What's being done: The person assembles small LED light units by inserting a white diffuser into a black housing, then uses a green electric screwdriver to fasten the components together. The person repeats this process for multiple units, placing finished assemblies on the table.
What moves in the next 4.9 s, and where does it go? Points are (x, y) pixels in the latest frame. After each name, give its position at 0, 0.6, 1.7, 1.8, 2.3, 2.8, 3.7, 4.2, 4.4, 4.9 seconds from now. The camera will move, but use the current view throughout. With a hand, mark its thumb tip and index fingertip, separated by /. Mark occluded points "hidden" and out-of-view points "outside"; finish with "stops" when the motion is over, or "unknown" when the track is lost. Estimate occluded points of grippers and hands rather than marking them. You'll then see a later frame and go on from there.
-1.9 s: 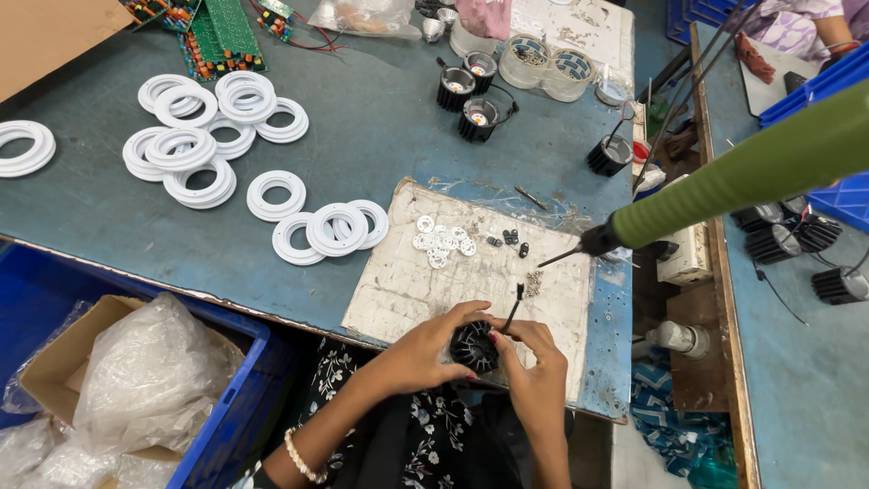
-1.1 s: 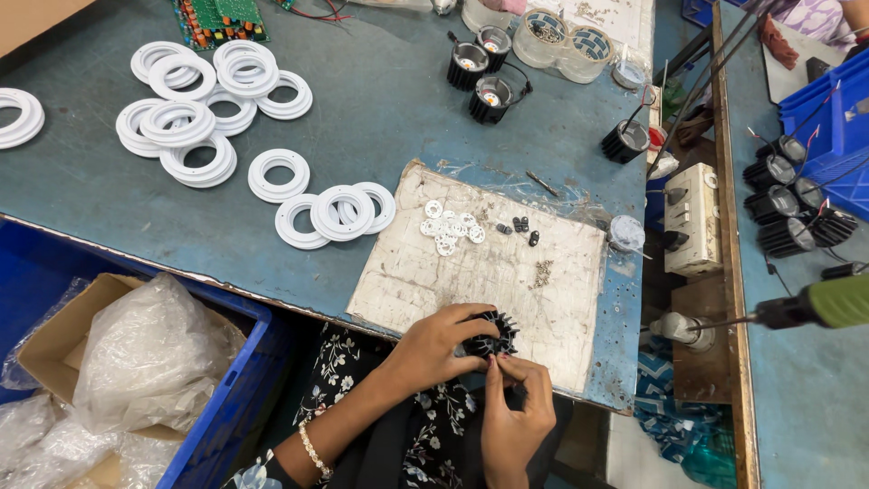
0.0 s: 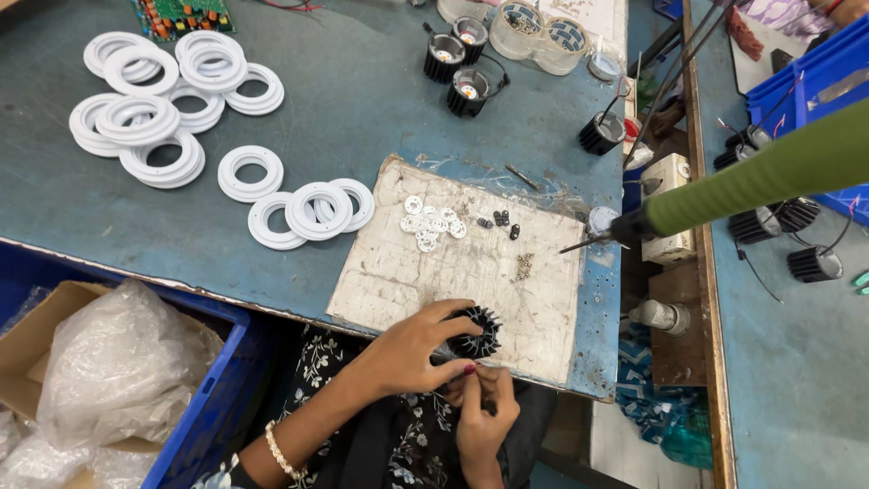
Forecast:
green electric screwdriver: (754, 181) (754, 181) (754, 181) (754, 181) (754, 181) (754, 181) (754, 181) (754, 181) outside outside
small black plastic wire clamp: (485, 223) (485, 223) (482, 319) (480, 319) (480, 325) hidden hidden hidden hidden hidden
left hand: (465, 367)/(472, 333) (469, 365)/(471, 334) (470, 361)/(468, 309) (469, 362)/(468, 309) (469, 364)/(478, 320) (472, 337)/(474, 324) (471, 313)/(474, 315) (474, 315)/(477, 309) stops
right hand: (470, 372)/(468, 372) (491, 269)/(486, 251) (488, 332)/(490, 321) (483, 332)/(489, 325) (489, 343)/(484, 326) (488, 348)/(482, 331) (521, 292)/(520, 282) (508, 280)/(512, 276) (534, 269)/(528, 267) (613, 283)/(600, 274)

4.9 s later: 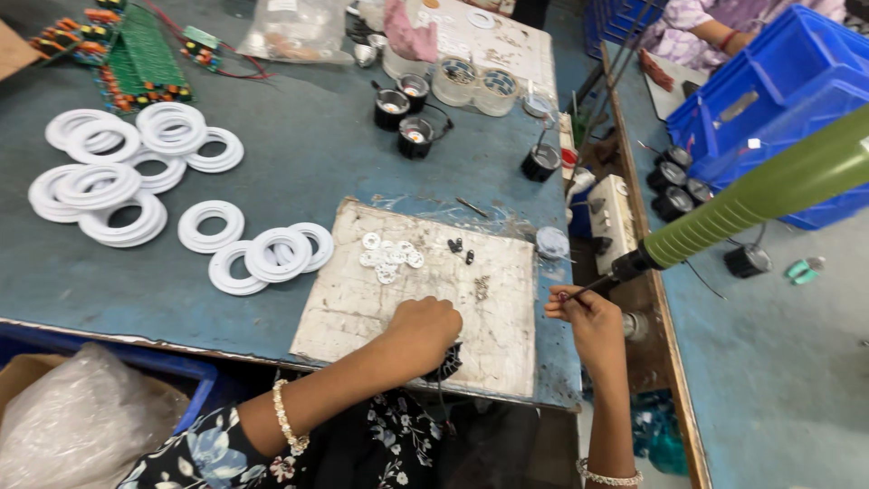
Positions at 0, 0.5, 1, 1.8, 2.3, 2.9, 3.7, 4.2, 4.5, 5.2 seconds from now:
green electric screwdriver: (754, 197) (773, 222) (734, 232) (711, 195) (687, 204) (645, 291) (605, 275) (593, 279) (588, 275) (586, 271)
left hand: (441, 339)/(444, 336) (437, 338)/(441, 337) (435, 338)/(441, 334) (441, 335)/(443, 333) (445, 338)/(444, 341) (439, 347)/(440, 349) (434, 355)/(436, 351) (431, 390)/(435, 357) stops
right hand: (566, 297)/(554, 290) (587, 330)/(576, 324) (547, 330)/(554, 328) (568, 306)/(580, 289) (769, 218)/(664, 200) (705, 343)/(564, 305) (639, 325)/(523, 292) (604, 324)/(520, 275) (607, 323)/(513, 277) (608, 314)/(516, 271)

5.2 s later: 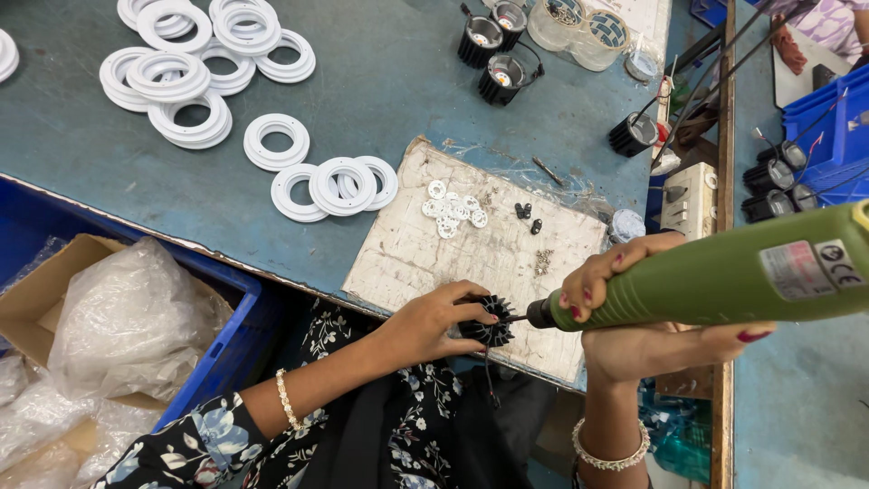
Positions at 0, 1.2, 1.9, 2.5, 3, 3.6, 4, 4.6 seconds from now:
green electric screwdriver: (706, 280) (698, 272) (693, 263) (710, 262) (709, 257) (803, 353) (784, 366) (761, 356)
left hand: (479, 351)/(491, 322) (480, 354)/(495, 325) (482, 354)/(494, 325) (482, 356)/(496, 324) (485, 353)/(497, 324) (531, 278)/(532, 271) (544, 269)/(540, 267) (471, 309)/(475, 304)
right hand: (773, 353)/(627, 263) (743, 358)/(619, 265) (751, 340)/(620, 261) (762, 344)/(627, 266) (777, 335)/(633, 262) outside/(763, 372) outside/(728, 368) outside/(730, 364)

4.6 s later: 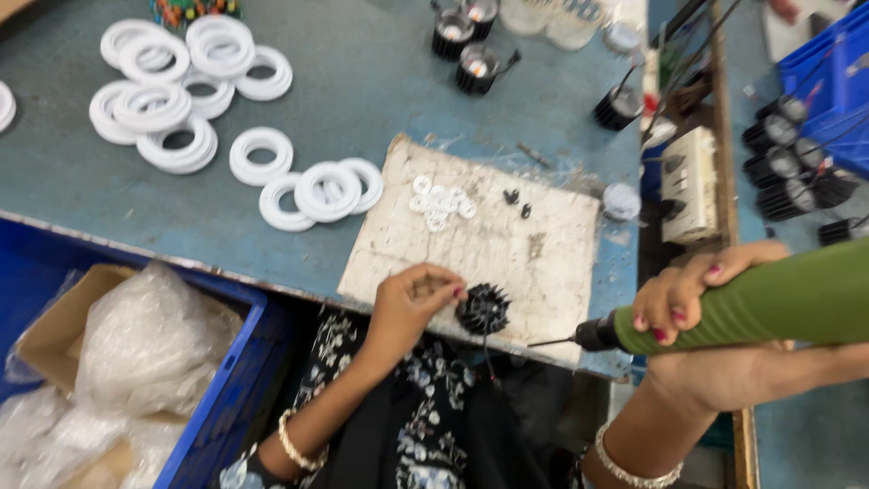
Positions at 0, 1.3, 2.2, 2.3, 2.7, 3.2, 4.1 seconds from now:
green electric screwdriver: (754, 303) (704, 323) (693, 357) (692, 367) (702, 388) (695, 369) (660, 262)
left hand: (458, 289)/(463, 283) (416, 339)/(416, 331) (454, 393)/(452, 388) (462, 398)/(458, 390) (467, 392)/(474, 385) (477, 392)/(471, 383) (473, 343)/(474, 246)
right hand: outside/(712, 311) (804, 353)/(709, 314) (804, 387)/(695, 333) (809, 391)/(693, 351) (826, 438)/(696, 367) (812, 422)/(688, 350) (766, 330)/(637, 256)

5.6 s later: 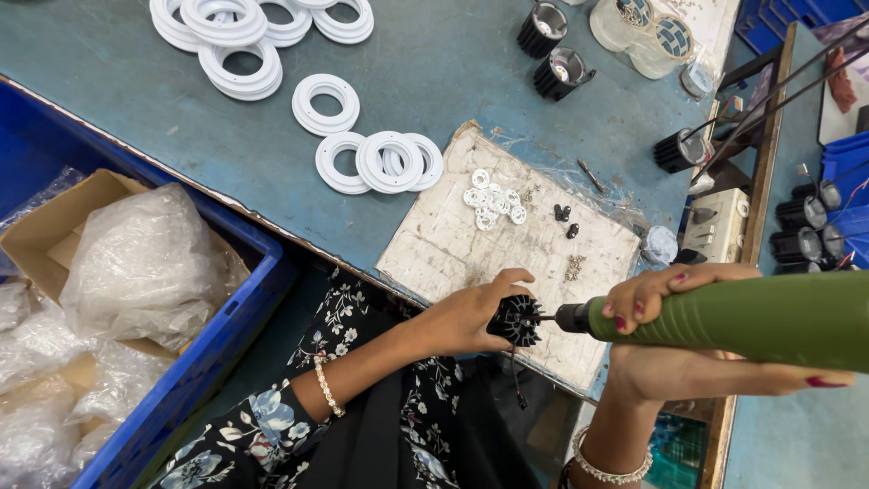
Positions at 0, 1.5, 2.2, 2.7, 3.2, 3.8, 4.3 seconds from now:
green electric screwdriver: (733, 319) (748, 322) (749, 317) (730, 307) (727, 293) (721, 297) (745, 298)
left hand: (508, 352)/(529, 278) (521, 329)/(522, 324) (506, 355)/(524, 283) (509, 351)/(517, 286) stops
right hand: (806, 402)/(677, 302) (819, 420)/(692, 311) (801, 410)/(670, 301) (787, 392)/(663, 290) (799, 373)/(664, 284) (779, 391)/(649, 287) (805, 400)/(656, 293)

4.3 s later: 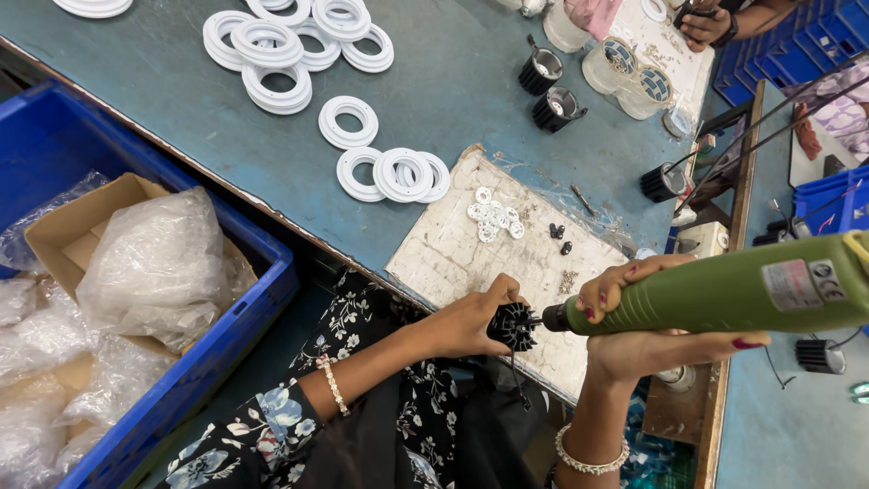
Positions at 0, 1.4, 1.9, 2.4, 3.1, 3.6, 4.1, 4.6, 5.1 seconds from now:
black finned LED housing with wire: (512, 326) (511, 320) (511, 318) (512, 318) (507, 321) (543, 322) (556, 375) (552, 375) (506, 149)
green electric screwdriver: (713, 291) (715, 307) (699, 298) (683, 281) (735, 305) outside stops
left hand: (506, 354)/(511, 293) (509, 350)/(521, 288) (505, 348)/(522, 290) (502, 348)/(518, 285) (505, 348)/(519, 296) (539, 308)/(538, 310) (551, 325)/(537, 342) (537, 346)/(533, 336) (502, 127)/(490, 124)
right hand: (760, 364)/(639, 287) (776, 379)/(684, 311) (772, 369)/(685, 306) (658, 273)/(669, 286) (699, 281)/(704, 295) (584, 388)/(689, 368) (528, 379)/(585, 346) (530, 379)/(578, 347) (581, 352)/(593, 344)

